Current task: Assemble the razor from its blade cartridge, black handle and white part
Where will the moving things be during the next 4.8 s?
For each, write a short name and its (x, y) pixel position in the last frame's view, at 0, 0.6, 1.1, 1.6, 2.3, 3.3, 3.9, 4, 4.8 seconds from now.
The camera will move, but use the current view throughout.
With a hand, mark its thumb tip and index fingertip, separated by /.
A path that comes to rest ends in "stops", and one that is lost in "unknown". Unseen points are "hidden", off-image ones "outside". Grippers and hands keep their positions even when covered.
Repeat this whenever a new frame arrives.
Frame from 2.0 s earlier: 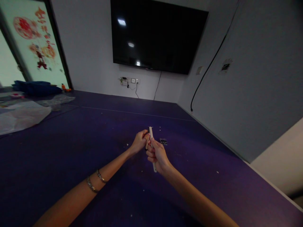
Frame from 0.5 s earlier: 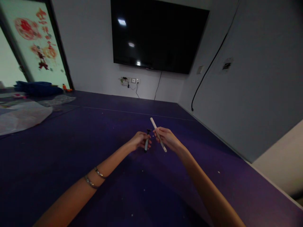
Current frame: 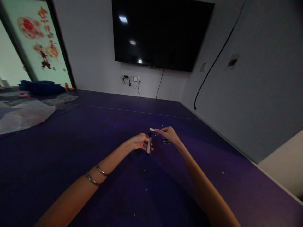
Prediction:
long white curved stick: (162, 132) (165, 134) (165, 135) (164, 135) (163, 135) (163, 146) (160, 150) stops
left hand: (152, 141)/(152, 140) (154, 141)/(152, 141) (153, 140)/(151, 140) (154, 141)/(152, 141) (154, 142)/(152, 141) (152, 134)/(151, 135) stops
right hand: (156, 130)/(158, 136) (156, 131)/(160, 137) (157, 131)/(160, 136) (155, 131)/(159, 137) (156, 131)/(160, 136) (161, 139)/(164, 142) (164, 137)/(166, 141) (168, 137)/(168, 139) (169, 139)/(166, 139)

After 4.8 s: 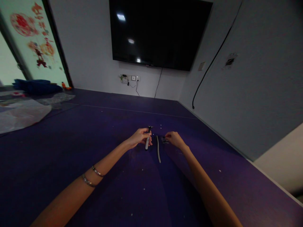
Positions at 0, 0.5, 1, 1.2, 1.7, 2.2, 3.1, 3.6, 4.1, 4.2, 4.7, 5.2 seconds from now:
razor blade cartridge: (163, 137) (161, 132) (154, 129) (154, 129) (152, 128) (153, 128) (152, 128) (152, 129) (152, 130) (152, 130) (145, 122) (147, 123)
left hand: (152, 134)/(151, 135) (154, 138)/(152, 137) (157, 141)/(150, 137) (157, 141)/(150, 137) (156, 139)/(149, 137) (156, 139)/(149, 137) (156, 140)/(149, 138) (157, 140)/(152, 138) (157, 140)/(152, 138) (157, 140)/(151, 137) (149, 128)/(150, 130) (151, 130)/(153, 132)
right hand: (167, 138)/(164, 138) (165, 135)/(160, 133) (159, 129)/(154, 127) (158, 129)/(153, 127) (157, 130)/(152, 127) (158, 130)/(153, 126) (157, 130)/(152, 126) (157, 131)/(151, 125) (157, 131)/(151, 126) (157, 130)/(151, 125) (160, 125)/(158, 126) (149, 138)/(149, 142)

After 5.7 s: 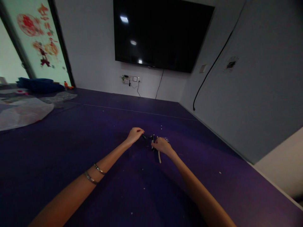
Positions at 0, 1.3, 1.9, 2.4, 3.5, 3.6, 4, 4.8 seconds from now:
razor blade cartridge: (144, 136) (144, 136) (154, 131) (154, 132) (165, 132) (166, 133) (167, 138) (166, 140)
left hand: (143, 131)/(145, 133) (146, 138)/(146, 134) (155, 136)/(156, 128) (150, 132)/(156, 128) (156, 140)/(157, 134) (159, 142)/(160, 134) (164, 144)/(164, 131) (163, 144)/(165, 132)
right hand: (153, 144)/(155, 147) (161, 134)/(160, 136) (155, 133)/(156, 128) (156, 134)/(155, 129) (168, 132)/(166, 132) (170, 133)/(169, 133) (171, 138)/(169, 138) (169, 140)/(166, 140)

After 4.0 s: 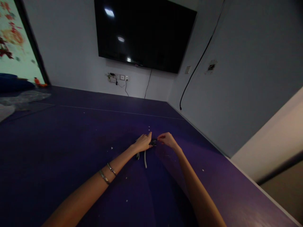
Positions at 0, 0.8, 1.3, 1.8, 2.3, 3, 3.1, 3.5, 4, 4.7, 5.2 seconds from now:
black and silver razor handle: (138, 155) (138, 155) (138, 155) (138, 155) (139, 151) (138, 143) (139, 141) (155, 140) (181, 148) hidden hidden
long white curved stick: (145, 155) (145, 155) (145, 155) (145, 155) (145, 155) (145, 155) (145, 155) (145, 155) (145, 153) (151, 145) (165, 147)
left hand: (152, 146)/(152, 133) (151, 146)/(152, 134) (151, 146)/(153, 134) (152, 140)/(152, 136) (142, 147)/(138, 147) (140, 148)/(137, 148) (141, 145)/(138, 146) (147, 147)/(142, 150) (147, 153)/(144, 154) (151, 146)/(149, 148) (163, 149)/(158, 148)
right hand: (158, 139)/(157, 139) (157, 141)/(154, 142) (156, 142)/(153, 142) (158, 139)/(155, 138) (154, 137)/(152, 137) (143, 139)/(144, 138) (140, 138)/(141, 137) (154, 137)/(155, 135) (180, 146)/(181, 147) (163, 138)/(162, 138) (164, 141)/(164, 140)

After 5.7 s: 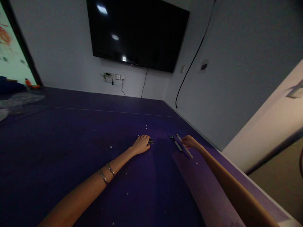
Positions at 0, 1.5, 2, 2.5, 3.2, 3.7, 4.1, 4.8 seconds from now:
pack of spare blade cartridges: (151, 142) (177, 140) (182, 142) (186, 143) stops
left hand: (150, 144)/(151, 139) (156, 149)/(159, 141) (147, 147)/(150, 141) (138, 145)/(141, 140) (112, 143)/(112, 137) (113, 145)/(114, 139) stops
right hand: (182, 142)/(182, 144) (180, 145)/(176, 136) unknown

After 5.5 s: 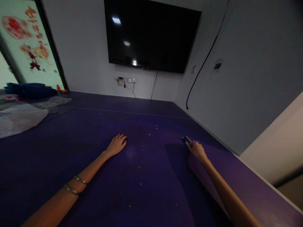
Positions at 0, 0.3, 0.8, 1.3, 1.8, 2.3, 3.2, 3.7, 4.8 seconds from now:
black and silver razor handle: (187, 144) (187, 145) (179, 139) (158, 139) (150, 140) (140, 139) stops
long white curved stick: (190, 142) (190, 142) (190, 142) (190, 142) (190, 142) (190, 142) (192, 145) (169, 137) (149, 140)
left hand: (126, 141)/(126, 137) (126, 141)/(126, 137) (141, 140)/(143, 139) (161, 136)/(159, 143) (150, 137)/(148, 142) (142, 137)/(140, 137) (142, 141)/(139, 143) (143, 141)/(139, 144) (142, 137)/(139, 141)
right hand: (190, 148)/(187, 147) (191, 149)/(187, 147) (181, 142)/(178, 143) (162, 145)/(158, 143) (156, 150)/(154, 150) (179, 151)/(176, 151) (194, 149)/(197, 153) (170, 141)/(171, 144) (162, 139)/(161, 138)

